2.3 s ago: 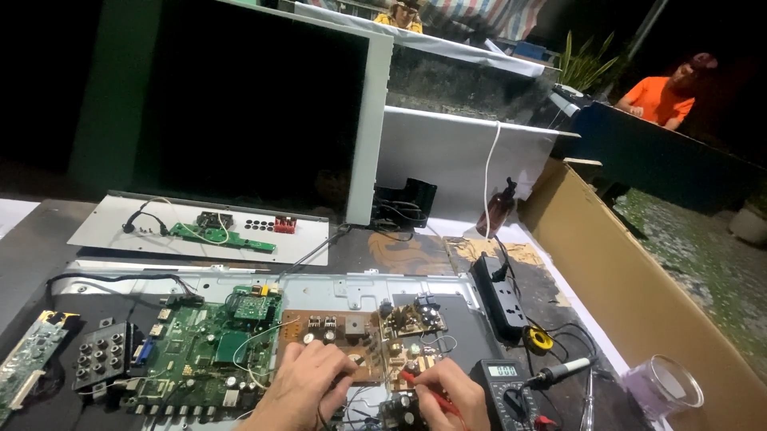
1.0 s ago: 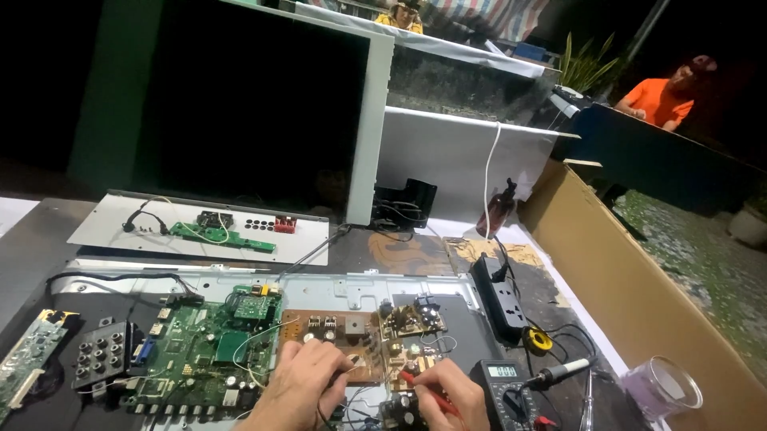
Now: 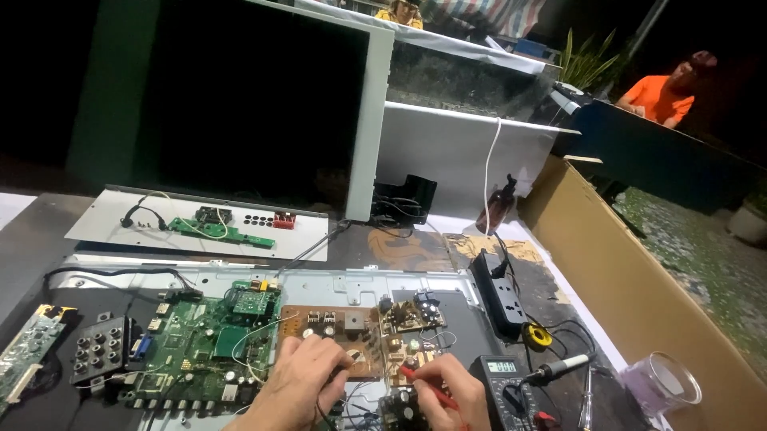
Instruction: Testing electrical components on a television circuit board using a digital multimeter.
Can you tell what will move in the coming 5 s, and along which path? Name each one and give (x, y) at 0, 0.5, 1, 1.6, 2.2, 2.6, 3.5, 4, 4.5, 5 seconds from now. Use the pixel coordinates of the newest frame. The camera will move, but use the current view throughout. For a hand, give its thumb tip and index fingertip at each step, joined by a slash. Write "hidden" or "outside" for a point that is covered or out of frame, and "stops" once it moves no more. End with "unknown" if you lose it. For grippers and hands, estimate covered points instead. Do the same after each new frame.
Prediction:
black multimeter probe: (333, 376) (332, 375) (325, 373) (314, 377) (317, 375) (318, 377) (325, 375) (329, 376) stops
left hand: (345, 377)/(347, 373) (345, 378)/(349, 372) (343, 377)/(344, 371) (324, 368)/(332, 371) (326, 368)/(332, 370) (327, 373)/(333, 375) (340, 373)/(342, 374) (345, 376)/(346, 375) stops

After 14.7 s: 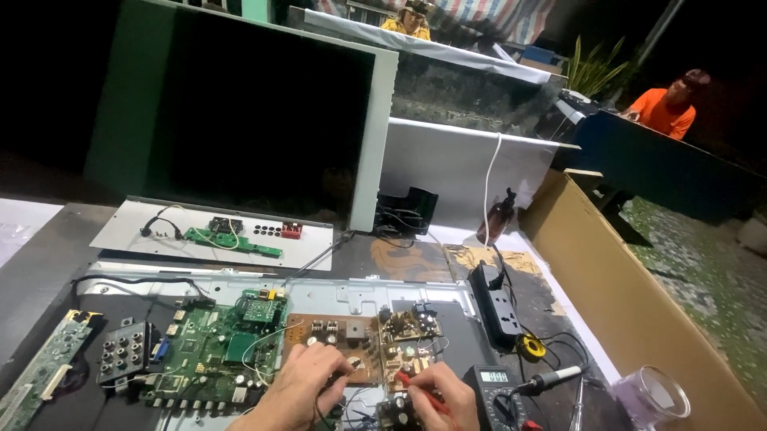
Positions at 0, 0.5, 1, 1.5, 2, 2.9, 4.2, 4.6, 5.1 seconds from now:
right hand: (412, 383)/(410, 395) (413, 388)/(410, 394) (411, 386)/(409, 393) (412, 386)/(411, 394) (413, 385)/(410, 393) (414, 384)/(406, 372) (416, 378)/(413, 389) stops

